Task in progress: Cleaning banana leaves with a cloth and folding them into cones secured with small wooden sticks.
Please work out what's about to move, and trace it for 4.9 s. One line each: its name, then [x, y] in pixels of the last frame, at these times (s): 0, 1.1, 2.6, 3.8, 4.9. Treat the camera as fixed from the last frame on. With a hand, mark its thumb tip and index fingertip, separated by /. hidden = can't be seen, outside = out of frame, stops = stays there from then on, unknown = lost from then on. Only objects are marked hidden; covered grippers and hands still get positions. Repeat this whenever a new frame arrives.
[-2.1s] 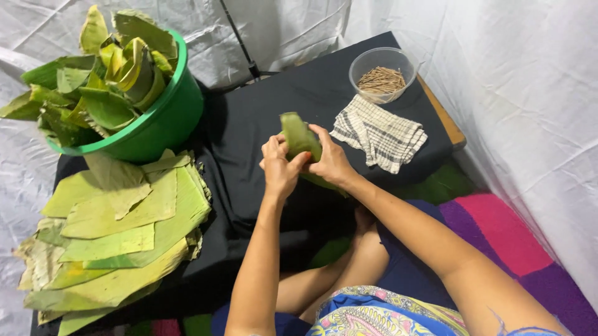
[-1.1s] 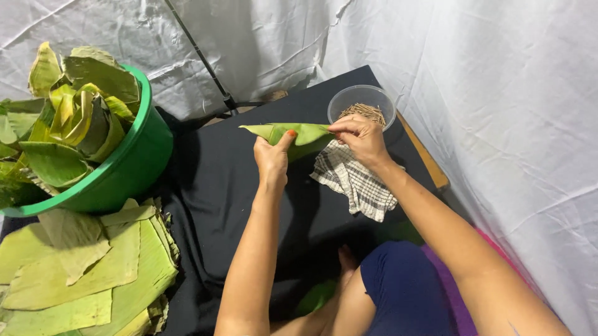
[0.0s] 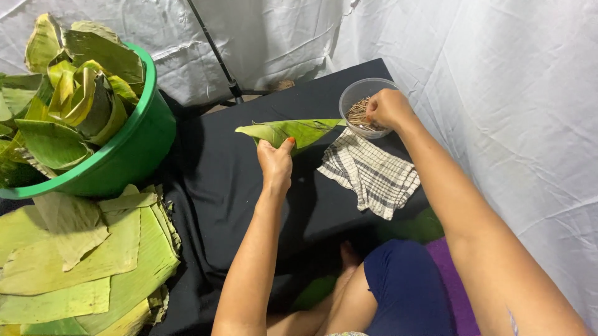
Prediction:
banana leaf cone: [292, 132] [267, 151] [245, 181] [275, 226] [273, 196]
small wooden stick: [365, 117] [286, 159] hidden hidden hidden
left hand: [294, 139]/[283, 135] [275, 160]/[274, 167] [232, 178]/[199, 173] [272, 222]/[226, 182] [253, 219]/[247, 193]
right hand: [370, 116]/[369, 117] [293, 161]/[289, 157] [299, 188]/[286, 176] [289, 211]/[261, 205] [285, 197]/[266, 166]

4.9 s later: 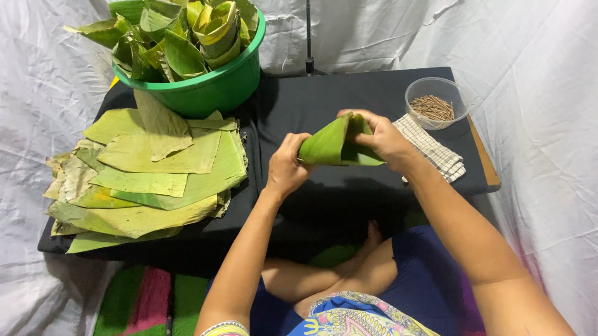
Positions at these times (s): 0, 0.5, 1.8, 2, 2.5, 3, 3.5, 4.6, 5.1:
banana leaf cone: [336, 145] [326, 163] [334, 136] [330, 133] [322, 124] [269, 104] [188, 39] [154, 58] [153, 56]
left hand: [310, 165]/[314, 138] [311, 176]/[318, 148] [320, 162]/[332, 166] [322, 155]/[341, 161] [312, 172]/[299, 135] [211, 123]/[209, 120] [164, 77]/[164, 66] [151, 79]/[125, 72] [155, 85]/[151, 91]
right hand: [350, 144]/[341, 115] [334, 152]/[328, 157] [359, 117]/[356, 106] [351, 102]/[345, 100] [366, 96]/[333, 105] [298, 111]/[296, 93] [215, 52]/[204, 28] [229, 85]/[213, 75] [219, 111]/[197, 92]

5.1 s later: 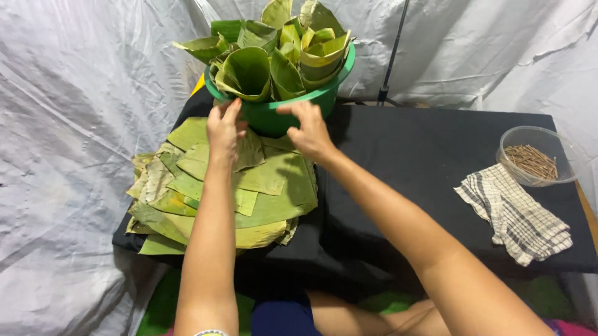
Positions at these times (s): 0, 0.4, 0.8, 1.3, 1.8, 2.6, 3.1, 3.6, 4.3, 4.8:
split green banana leaf: [273, 203] [273, 203] [265, 210] [246, 196] [253, 235] [296, 250] [364, 228] [453, 208] [476, 216] [485, 221]
checkered white cloth: [513, 215] [513, 215] [513, 215] [513, 215] [513, 215] [513, 215] [513, 215] [513, 215] [533, 207] [366, 186]
left hand: [239, 99]/[232, 103] [227, 189]/[219, 181] [256, 214]/[233, 195] [195, 200]/[181, 195] [210, 228]/[184, 211] [229, 242]/[215, 222] [275, 208]/[268, 200] [353, 184]/[360, 173] [373, 213]/[375, 194] [359, 221]/[368, 213]
right hand: [295, 132]/[278, 112] [268, 203]/[267, 184] [294, 225]/[277, 197] [297, 187]/[281, 182] [302, 207]/[304, 190] [339, 208]/[338, 202] [408, 183]/[407, 176] [486, 196]/[482, 191] [538, 194]/[534, 189] [373, 197]/[370, 183]

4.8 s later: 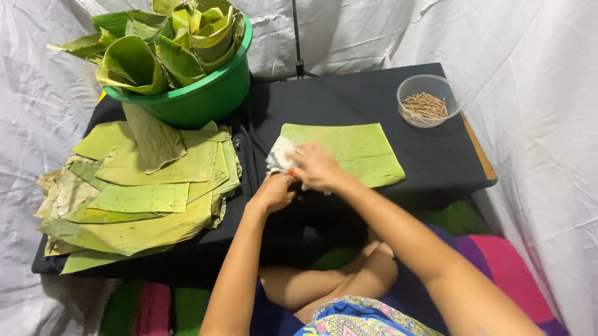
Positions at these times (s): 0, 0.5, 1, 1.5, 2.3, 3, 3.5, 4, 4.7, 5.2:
split green banana leaf: [344, 154] [344, 154] [344, 154] [344, 154] [346, 152] [374, 128] [334, 152] [320, 153] stops
checkered white cloth: [286, 159] [368, 135] [330, 142] [293, 154] [406, 139] [418, 151] [402, 124] [351, 143] [329, 154] [416, 147]
left hand: [292, 194]/[300, 185] [301, 197]/[309, 176] [314, 185]/[295, 160] [295, 171]/[272, 150] [338, 182]/[337, 187] [308, 123]/[318, 114] [305, 164]/[296, 140] [312, 173]/[298, 156] [302, 175]/[296, 157] [314, 192]/[308, 170]
right hand: [295, 168]/[291, 156] [374, 149]/[362, 137] [340, 153]/[329, 141] [296, 173]/[285, 158] [414, 147]/[403, 132] [414, 146]/[407, 131] [412, 129]/[404, 114] [363, 153]/[349, 142] [344, 163]/[327, 152] [400, 151]/[395, 140]

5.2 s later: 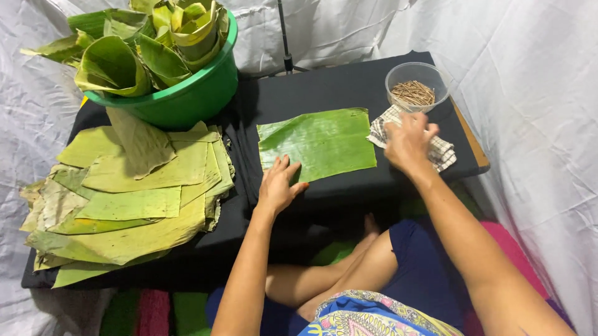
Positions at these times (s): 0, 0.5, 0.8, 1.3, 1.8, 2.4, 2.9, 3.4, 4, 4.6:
split green banana leaf: [318, 145] [309, 146] [325, 111] [326, 146] [329, 151] [332, 149] [328, 153] [328, 156] stops
checkered white cloth: [407, 136] [426, 146] stops
left hand: [307, 186]/[299, 164] [285, 147]/[273, 132] [283, 137]/[259, 129] [292, 162]/[287, 143] [285, 163]/[298, 141] [289, 166]/[310, 155] [288, 164]/[286, 141] [290, 142]/[289, 141] [292, 152]/[293, 145] [292, 156]/[292, 142]
right hand: [392, 142]/[387, 130] [355, 144]/[332, 135] [356, 133]/[357, 126] [358, 146]/[368, 119] [355, 162]/[353, 150] [354, 114]/[353, 107] [340, 147]/[341, 140] [349, 152]/[350, 158] [349, 152]/[345, 155] [368, 148]/[376, 136]

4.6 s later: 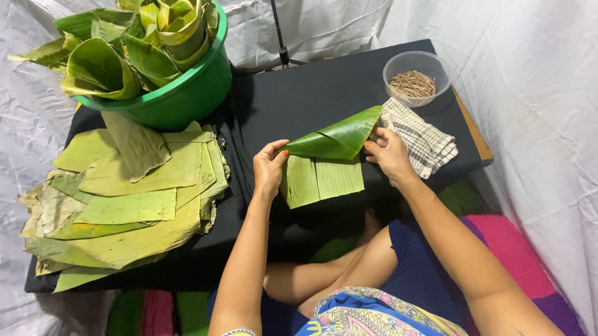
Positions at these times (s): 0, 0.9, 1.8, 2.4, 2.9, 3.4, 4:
split green banana leaf: [329, 152] [335, 143] [353, 178] [365, 186] [346, 151] [349, 170] [340, 139]
left hand: [288, 152]/[288, 139] [290, 151]/[288, 138] [296, 179]/[298, 175] [325, 198]/[340, 178] [329, 170]/[333, 162] [308, 176]/[332, 153] [337, 180]/[331, 151]
right hand: [366, 142]/[374, 129] [350, 149]/[352, 134] [362, 145]/[360, 159] [353, 149]/[355, 165] [379, 105]/[349, 106] [365, 148]/[345, 142] [366, 107]/[386, 50]

